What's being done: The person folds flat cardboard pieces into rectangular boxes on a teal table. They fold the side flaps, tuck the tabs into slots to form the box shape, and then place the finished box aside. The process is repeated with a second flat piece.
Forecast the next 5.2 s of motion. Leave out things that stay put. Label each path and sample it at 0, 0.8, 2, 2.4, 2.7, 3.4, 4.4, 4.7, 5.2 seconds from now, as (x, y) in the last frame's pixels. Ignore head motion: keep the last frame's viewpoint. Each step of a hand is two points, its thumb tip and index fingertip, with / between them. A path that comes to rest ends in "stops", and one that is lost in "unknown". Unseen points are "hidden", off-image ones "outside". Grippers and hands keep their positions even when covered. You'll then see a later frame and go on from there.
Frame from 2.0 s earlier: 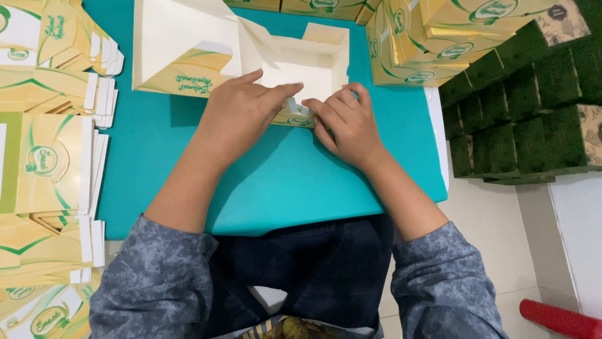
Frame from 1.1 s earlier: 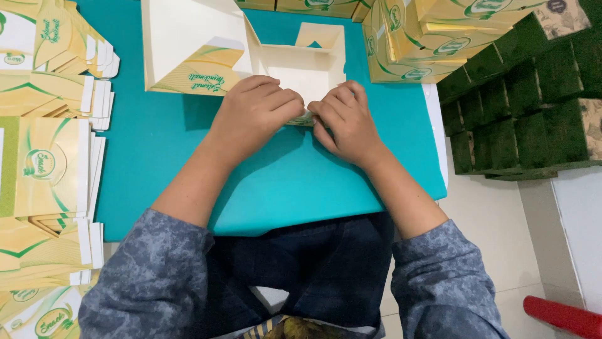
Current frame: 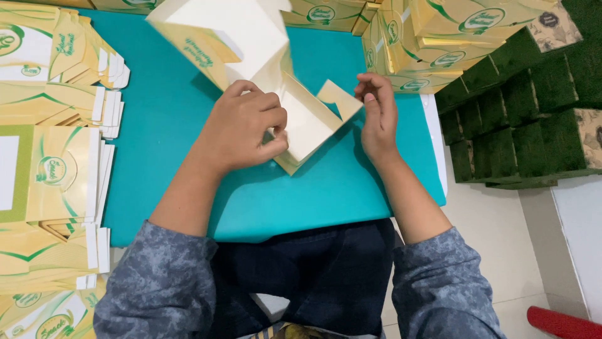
yellow cardboard snack box: (282, 89) (263, 74) (288, 66) (289, 63) (282, 63) (297, 65) (302, 65) (299, 64) (291, 64)
left hand: (280, 128)/(276, 128) (313, 171)/(280, 109) (286, 135)/(262, 122) (273, 130)/(268, 122) (272, 130)/(271, 129) (261, 120)/(261, 113) (269, 123)/(273, 111) (262, 127)/(262, 116) (265, 127)/(253, 125)
right hand: (365, 97)/(357, 77) (307, 141)/(304, 125) (301, 111)/(297, 107) (314, 103)/(304, 106) (305, 105)/(300, 108) (316, 115)/(313, 116) (296, 115)/(292, 108) (290, 110)/(287, 105) (285, 120)/(266, 110)

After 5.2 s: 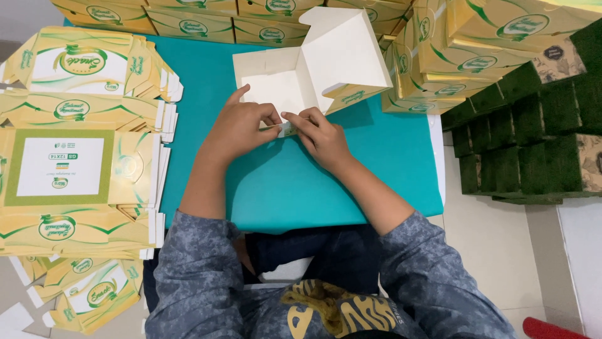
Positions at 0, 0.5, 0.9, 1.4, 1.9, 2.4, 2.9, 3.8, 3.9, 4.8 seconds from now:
yellow cardboard snack box: (307, 75) (304, 76) (302, 76) (303, 77) (305, 76) (297, 89) (298, 101) (295, 86) (294, 87) (295, 97)
left hand: (281, 128)/(271, 126) (277, 125)/(264, 121) (266, 123)/(257, 121) (275, 124)/(270, 122) (288, 133)/(280, 126) (236, 77)/(234, 60) (261, 99)/(260, 72) (244, 82)/(251, 55) (257, 89)/(250, 55) (266, 105)/(252, 58)
right hand: (299, 123)/(283, 114) (295, 126)/(281, 113) (297, 127)/(280, 113) (298, 127)/(281, 114) (301, 127)/(292, 122) (316, 126)/(317, 129) (325, 117)/(322, 119) (348, 70)/(344, 56) (344, 75)/(342, 64) (336, 99)/(342, 82)

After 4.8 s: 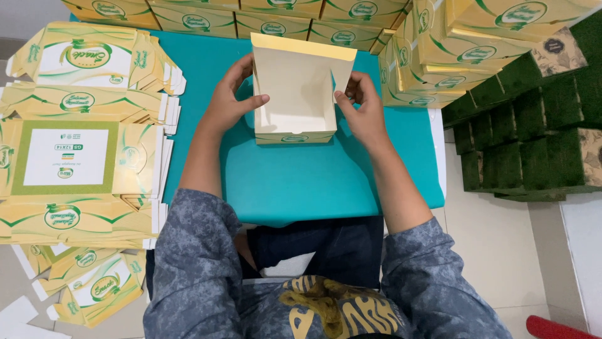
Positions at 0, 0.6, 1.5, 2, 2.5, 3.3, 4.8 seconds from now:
yellow cardboard snack box: (296, 94) (297, 103) (294, 100) (295, 100) (300, 91) (308, 75) (379, 39)
left hand: (268, 102)/(254, 55) (263, 109)/(257, 54) (255, 96)/(253, 55) (256, 98)/(253, 55) (260, 98)/(258, 56) (269, 87)/(272, 70) (250, 63)/(255, 72)
right hand: (338, 95)/(343, 78) (334, 104)/(338, 87) (335, 102)/(339, 85) (334, 102)/(338, 85) (335, 98)/(339, 84) (343, 98)/(340, 85) (441, 87)/(455, 79)

